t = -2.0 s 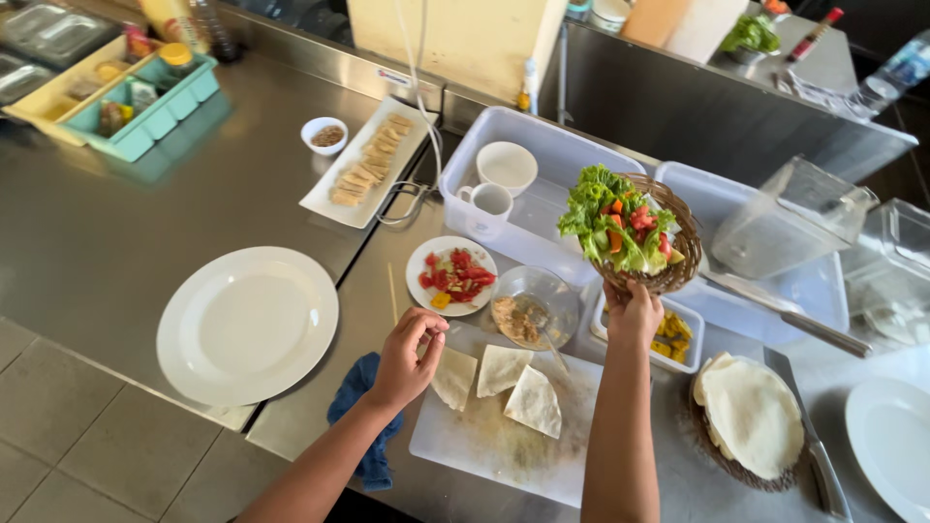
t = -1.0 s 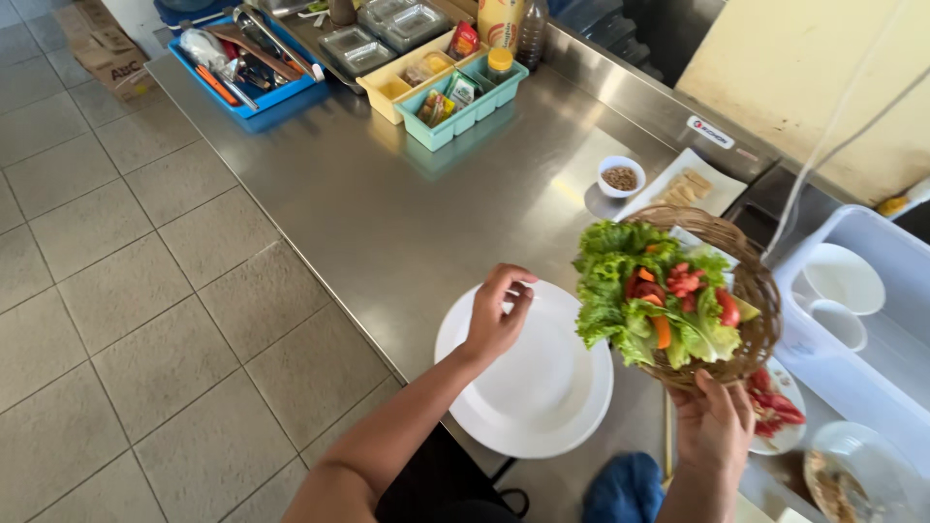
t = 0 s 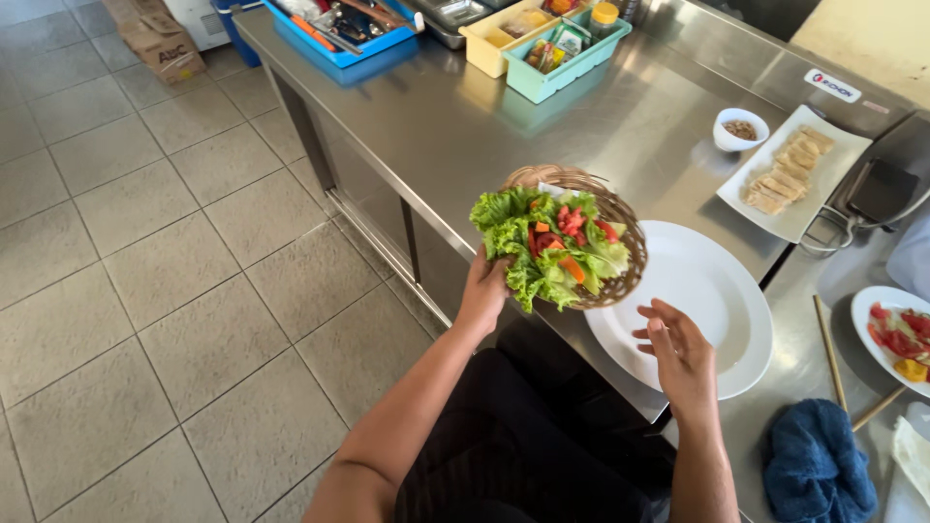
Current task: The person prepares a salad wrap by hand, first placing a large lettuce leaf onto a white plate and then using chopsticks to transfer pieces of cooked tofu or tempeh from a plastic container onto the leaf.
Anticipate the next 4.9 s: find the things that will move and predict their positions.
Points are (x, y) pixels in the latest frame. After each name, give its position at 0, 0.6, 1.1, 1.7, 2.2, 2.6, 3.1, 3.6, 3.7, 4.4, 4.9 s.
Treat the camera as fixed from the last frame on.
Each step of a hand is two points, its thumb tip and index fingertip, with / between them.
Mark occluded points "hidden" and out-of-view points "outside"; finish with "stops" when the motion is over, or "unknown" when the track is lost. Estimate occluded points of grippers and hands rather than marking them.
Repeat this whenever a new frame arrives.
wicker basket of vegetables: (570, 237) (529, 213) (534, 195) stops
large lettuce leaf: (514, 208) (514, 208) (514, 208) (514, 208) (514, 208) (436, 98) (433, 87) (453, 28) (466, 25) (632, 141) (641, 269)
left hand: (507, 261)/(503, 235) (471, 221)/(470, 203) (457, 208)/(444, 194) (478, 241)/(476, 217) (487, 238)/(482, 218) (490, 238)/(459, 203) (490, 243)/(464, 202) (483, 217)/(459, 185) (482, 210)/(460, 174) (492, 208)/(486, 188) (622, 294)/(620, 285)
right hand: (656, 320)/(655, 301) (641, 333)/(641, 322) (614, 299)/(614, 288) (473, 216)/(486, 213) (529, 143)/(525, 133) (502, 148)/(512, 132) (509, 147)/(519, 139) (558, 109)/(569, 102) (570, 102)/(581, 96) (680, 157)/(689, 150) (637, 250)/(643, 223)

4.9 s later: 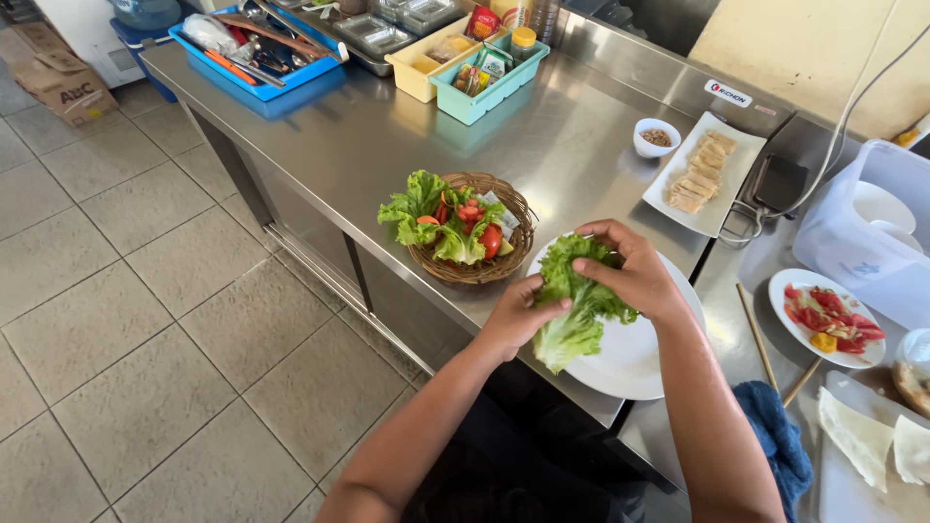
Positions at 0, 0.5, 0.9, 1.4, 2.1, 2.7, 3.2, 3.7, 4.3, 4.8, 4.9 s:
large lettuce leaf: (578, 296) (553, 277) (530, 268) (509, 263) (491, 262) (571, 303) (620, 264) (622, 267) stops
left hand: (571, 307)/(569, 296) (551, 286)/(539, 263) (536, 283)/(512, 257) (531, 288)/(486, 251) (512, 292)/(469, 259) (557, 296)/(544, 276) (585, 290)/(573, 262) (589, 259)/(595, 245) (569, 275)/(585, 257) (565, 287)/(562, 280) (569, 273)/(576, 268)
right hand: (577, 262)/(579, 236) (597, 282)/(607, 268) (582, 303)/(592, 279) (566, 307)/(582, 298) (543, 317)/(553, 319) (605, 315)/(619, 281) (643, 291)/(654, 262) (646, 283)/(647, 258) (656, 285)/(657, 272) (659, 280)/(659, 263) (643, 283)/(644, 272)

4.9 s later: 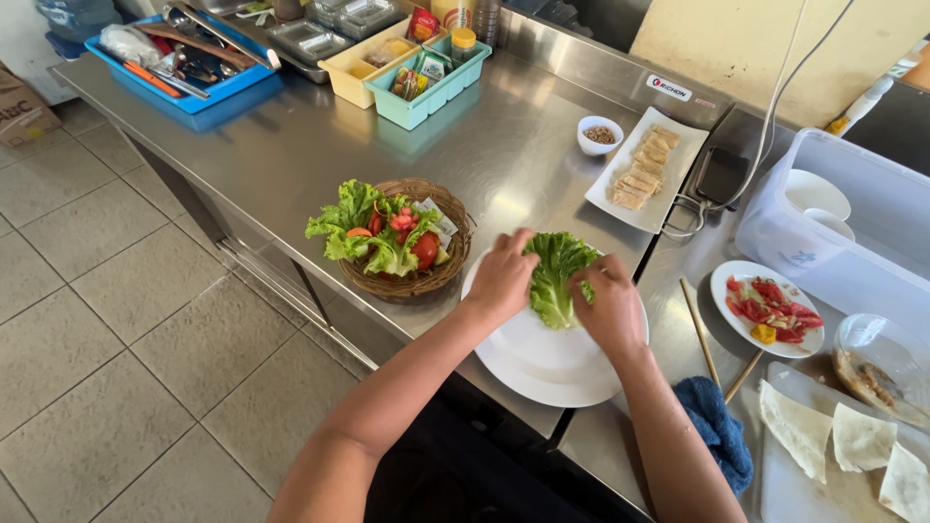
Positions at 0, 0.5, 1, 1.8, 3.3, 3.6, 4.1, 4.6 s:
left hand: (505, 279)/(512, 273) (511, 285)/(523, 274) (523, 303)/(516, 289) (547, 316)/(550, 269) (520, 267)/(520, 255) (520, 275)/(520, 257) (517, 265)/(519, 248) (513, 276)/(501, 251)
right hand: (575, 285)/(575, 274) (545, 308)/(545, 302) (548, 307)/(551, 301) (562, 277)/(575, 252) (606, 268)/(604, 248) (589, 266)/(598, 247) (589, 264)/(595, 241) (577, 270)/(593, 244)

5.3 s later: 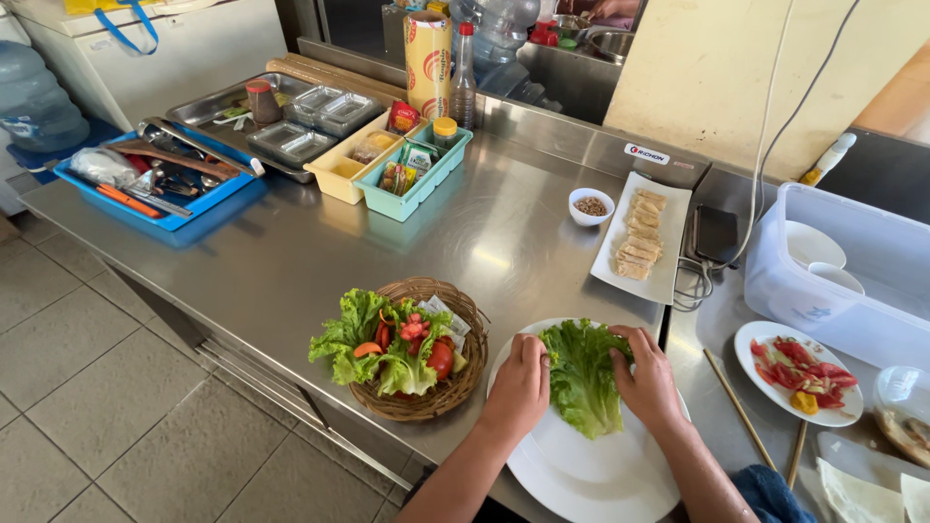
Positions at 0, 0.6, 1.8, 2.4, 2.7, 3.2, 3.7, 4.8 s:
left hand: (546, 358)/(539, 354) (528, 378)/(534, 352) (564, 393)/(557, 368) (562, 390)/(551, 361) (551, 345)/(547, 330) (546, 358)/(549, 341) (550, 341)/(549, 326) (531, 388)/(540, 383)
right hand: (614, 351)/(613, 328) (612, 359)/(608, 330) (593, 368)/(600, 345) (599, 361)/(610, 349) (599, 369)/(610, 345) (599, 371)/(606, 357) (608, 361)/(619, 339) (609, 387)/(597, 368)

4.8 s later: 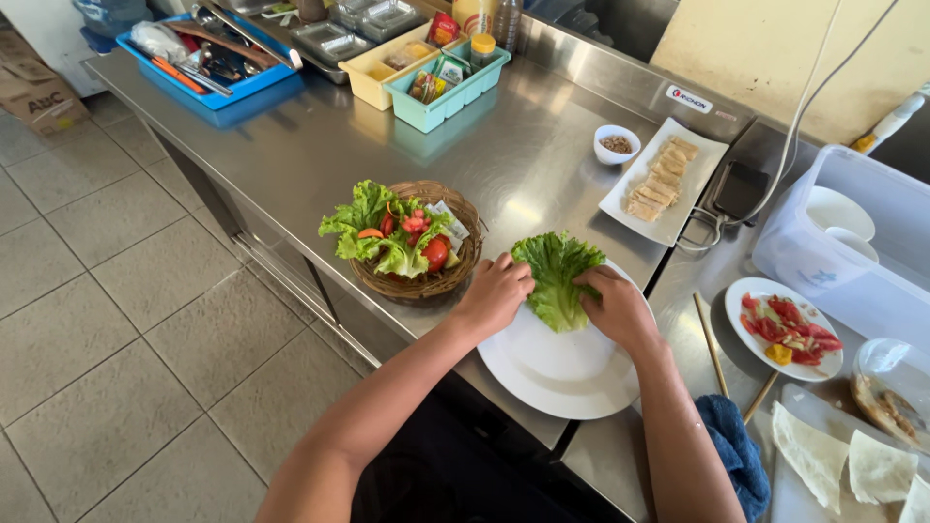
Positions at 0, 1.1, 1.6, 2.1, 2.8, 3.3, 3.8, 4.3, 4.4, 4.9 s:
large lettuce leaf: (558, 278) (555, 279) (554, 269) (553, 271) (547, 279) (547, 269) (533, 269) (539, 283) stops
left hand: (511, 292)/(521, 291) (536, 320)/(536, 306) (568, 306)/(570, 285) (571, 307)/(573, 290) (524, 334)/(526, 314) (498, 336)/(505, 322) (419, 330)/(427, 319) (333, 307)/(337, 303) (327, 304)/(328, 298) (319, 303)/(322, 295)
right hand: (583, 301)/(576, 282) (600, 305)/(593, 292) (585, 303)/(597, 296) (582, 295)/(580, 283) (574, 292)/(574, 272) (552, 306)/(558, 289) (516, 306)/(519, 295) (460, 338)/(470, 327) (444, 343)/(455, 333) (412, 362)/(425, 352)

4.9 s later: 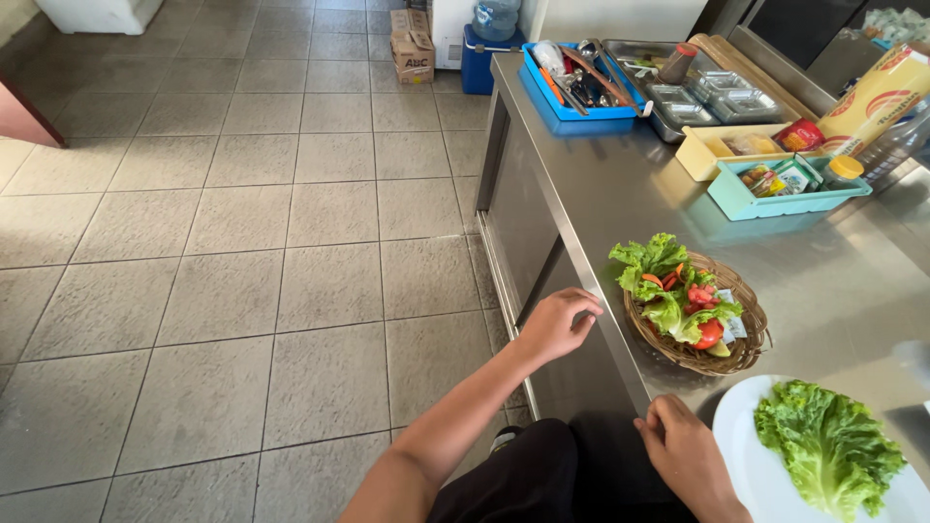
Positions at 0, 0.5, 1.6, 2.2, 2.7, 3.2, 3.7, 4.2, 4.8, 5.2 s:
smaller lettuce leaf: (648, 261) (648, 261) (642, 262) (651, 260) (650, 259) (660, 253) (668, 233) (687, 232) (671, 263) (671, 263)
left hand: (591, 318)/(598, 314) (613, 289)/(609, 268) (621, 279)/(613, 264) (627, 261)/(627, 258) (633, 266)/(622, 248) (645, 250)/(646, 234) (656, 242)/(643, 223) (663, 244)/(649, 227) (712, 341)/(715, 338) (753, 450)/(763, 427)
right hand: (638, 420)/(659, 421) (624, 426)/(640, 420) (621, 442)/(630, 423) (622, 438)/(630, 419) (622, 440)/(630, 421) (625, 438)/(632, 419) (623, 443)/(629, 426) (619, 441)/(629, 426) (635, 457)/(638, 434) (862, 465)/(884, 459)

